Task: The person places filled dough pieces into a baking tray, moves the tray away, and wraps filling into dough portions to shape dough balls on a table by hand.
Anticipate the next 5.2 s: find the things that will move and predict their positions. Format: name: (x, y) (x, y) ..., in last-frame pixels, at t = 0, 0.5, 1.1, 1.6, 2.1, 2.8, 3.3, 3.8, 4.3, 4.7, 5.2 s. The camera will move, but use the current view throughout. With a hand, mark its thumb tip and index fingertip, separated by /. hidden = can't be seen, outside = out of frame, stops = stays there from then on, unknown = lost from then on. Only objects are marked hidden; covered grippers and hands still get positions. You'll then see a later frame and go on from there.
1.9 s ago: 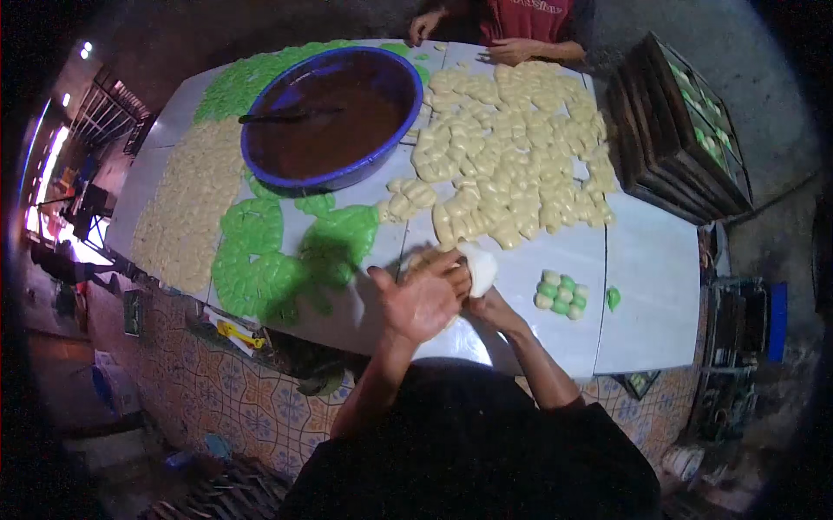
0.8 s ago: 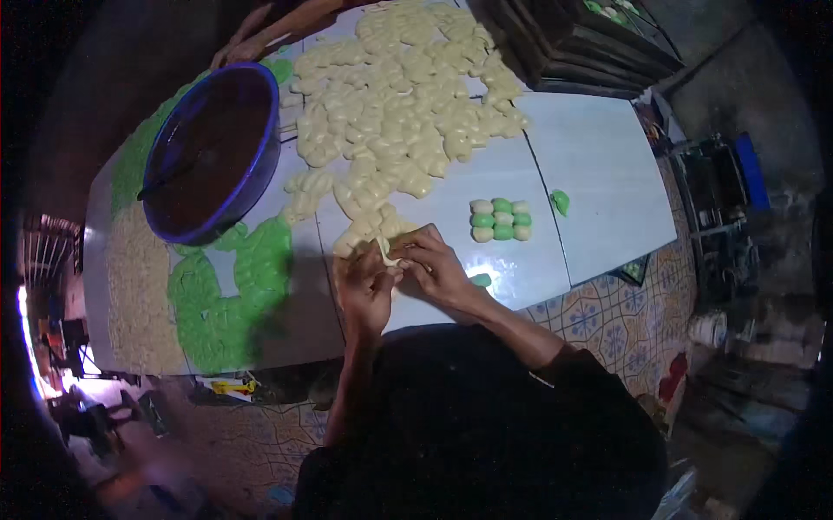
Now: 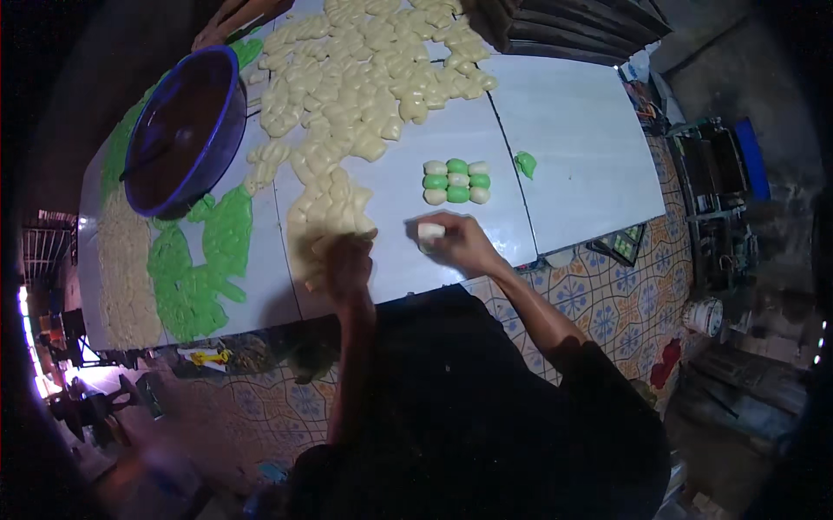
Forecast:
cream dough piece: (429, 231) (426, 237) (428, 256) hidden hidden (424, 234) stops
cream dough piece: hidden hidden (360, 211) (372, 229) (359, 247) (384, 247) (386, 246) (317, 163) (229, 141) (330, 185) (401, 251)
left hand: (371, 250)/(363, 231) (332, 267)/(333, 263) (351, 226)/(348, 188) (356, 221)/(370, 202) (323, 248)/(350, 220) (353, 238)/(376, 220) (380, 253)/(370, 237) (214, 198)/(286, 150) (210, 107)/(235, 133) (299, 183)/(309, 171) (389, 237)/(388, 237)
right hand: (431, 238)/(422, 220) (428, 255)/(419, 228) (413, 268)/(413, 252) (409, 232)/(403, 199) (368, 254)/(361, 238) (469, 262)/(473, 247) (379, 241)/(374, 230) (344, 197)/(328, 172) (324, 171)/(326, 153) (337, 191)/(332, 180) (403, 249)/(401, 233)

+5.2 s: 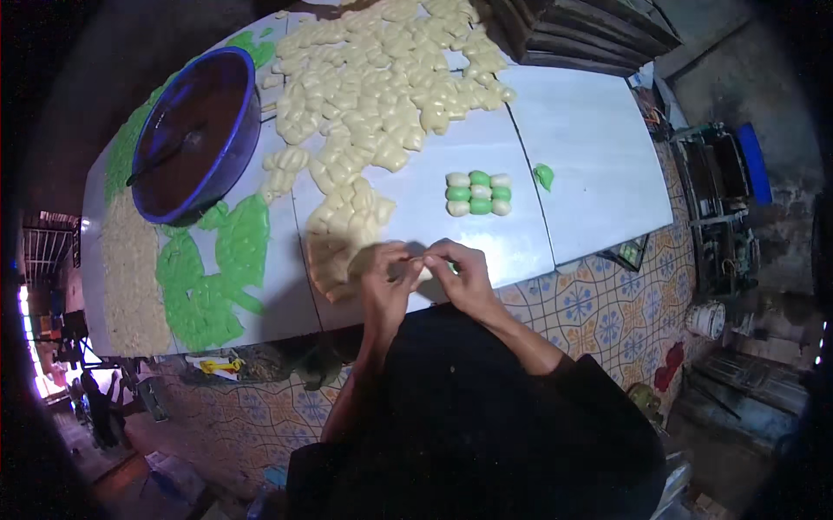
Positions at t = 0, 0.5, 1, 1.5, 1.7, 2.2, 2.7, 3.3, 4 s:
cream dough piece: (422, 265) (454, 272) (444, 276) stops
green dough piece: (543, 175) (543, 175) (547, 176) (430, 241) (394, 248) (249, 110) (278, 142) (414, 240) (471, 273)
left hand: (411, 252)/(409, 252) (422, 275)/(417, 268) (416, 274)/(410, 268) (424, 249)/(418, 232) (389, 243)/(385, 234) (222, 105)/(242, 105) (226, 115)/(284, 124) (406, 235)/(409, 236) (357, 283)/(352, 273)
right hand: (426, 264)/(423, 249) (469, 283)/(474, 241) (540, 195)/(539, 174) (434, 238)/(434, 209) (394, 234)/(388, 211) (361, 180)/(355, 144) (341, 170)/(338, 156) (418, 238)/(412, 224) (481, 273)/(491, 233)

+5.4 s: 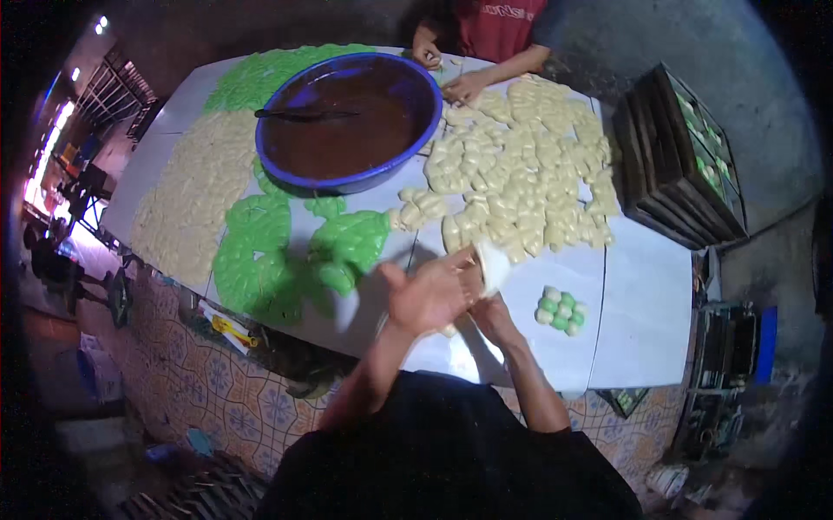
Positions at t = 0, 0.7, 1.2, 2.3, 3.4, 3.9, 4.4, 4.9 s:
cream dough piece: (491, 266) (459, 234) (499, 322) hidden hidden hidden (536, 361) (536, 361)
stretchy green dough portion: hidden hidden hidden hidden (318, 301) (358, 340) (382, 363) (533, 361)
left hand: (376, 255)/(464, 241) (399, 173)/(444, 209) (499, 315)/(495, 310) (438, 354)/(435, 343) (333, 300)/(307, 292) (350, 351)/(346, 341) (365, 352)/(360, 357) (400, 361)/(396, 336)
right hand: (484, 303)/(461, 256) (464, 254)/(458, 247) (506, 318)/(505, 304) (528, 349)/(524, 332) (315, 288)/(303, 275) (350, 341)/(357, 333) (392, 375)/(389, 357) (556, 348)/(539, 328)

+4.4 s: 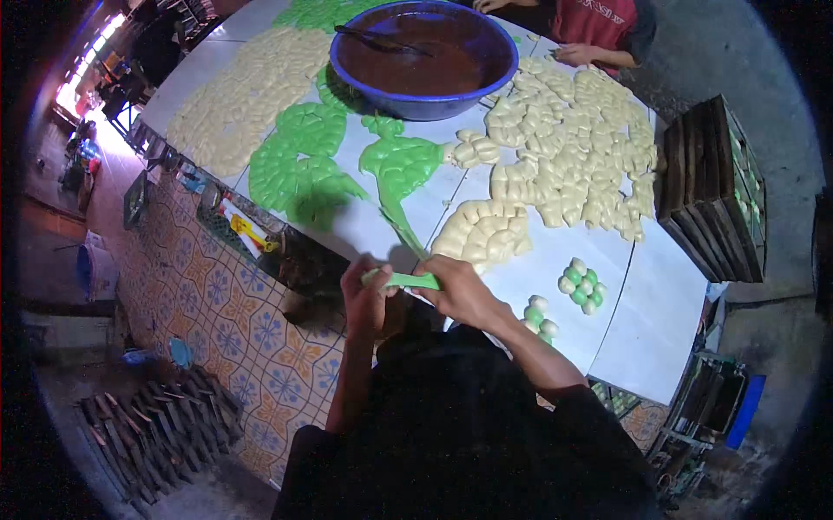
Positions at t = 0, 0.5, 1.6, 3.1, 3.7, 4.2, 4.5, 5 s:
stretchy green dough portion: (406, 279) (560, 309) (490, 308) (449, 278) (453, 300) (482, 288) (546, 276) (446, 254)
left hand: (391, 265)/(384, 270) (427, 279)/(428, 256) (486, 317)/(504, 300) (429, 275)/(427, 258) (450, 312)/(441, 312) (412, 310)/(418, 305) (381, 259)/(385, 251) (419, 241)/(420, 239)
right hand: (415, 291)/(417, 273) (590, 294)/(576, 273) (632, 316)/(641, 305) (467, 277)/(469, 266) (469, 293)/(459, 274) (548, 257)/(553, 249) (687, 286)/(686, 268) (643, 346)/(648, 337)

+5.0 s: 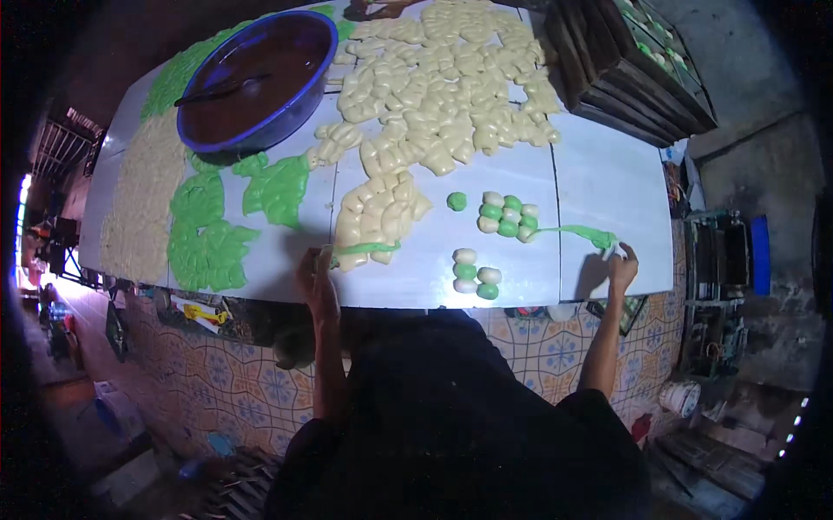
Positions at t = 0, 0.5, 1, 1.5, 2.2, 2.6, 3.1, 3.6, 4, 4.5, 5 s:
stretchy green dough portion: (354, 250) (404, 251) (402, 261) hidden hidden hidden (584, 238) (590, 241) (596, 252) (602, 261) (580, 269)
green dough scrap: (601, 239) (606, 239) (606, 239) (606, 239) (576, 232) (569, 227) hidden hidden hidden hidden hidden
left hand: (321, 250)/(324, 247) (381, 246)/(370, 252) (406, 248)/(409, 238) (413, 235)/(429, 243) (452, 242)/(455, 241) (502, 236)/(504, 221) (585, 257)/(591, 220) (590, 232)/(592, 247) (571, 220)/(573, 233) (596, 258)/(587, 271) (578, 243)/(561, 262)
right hand: (620, 248)/(622, 237) (432, 242)/(427, 250) (568, 265)/(579, 250) (595, 258)/(587, 260) (584, 224)/(586, 219) (571, 242)/(580, 221) (602, 228)/(604, 226) (598, 246)/(604, 233) (629, 276)/(633, 271) (618, 254)/(614, 245) (603, 278)/(601, 274)

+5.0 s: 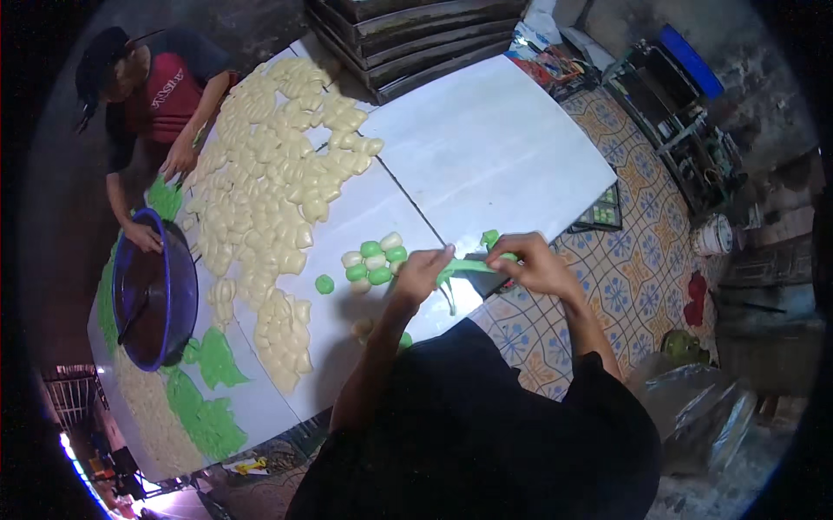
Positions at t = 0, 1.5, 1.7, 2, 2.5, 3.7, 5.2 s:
stretchy green dough portion: (466, 266) (412, 285) (411, 284) (408, 297) (355, 307) (179, 311) (389, 325)
green dough scrap: hidden (466, 250) (457, 244) (473, 237) (482, 230) stops
left hand: (449, 241)/(446, 271) (424, 269)/(430, 249) (411, 257)/(422, 264) (396, 265)/(417, 273) (315, 291)/(339, 257) (156, 267)/(171, 272) (357, 351)/(350, 339)
right hand: (495, 259)/(492, 256) (472, 222)/(458, 215) (472, 218)/(447, 221) (457, 222)/(453, 228) (382, 302)/(364, 275) (232, 329)/(241, 281) (387, 334)/(371, 320)

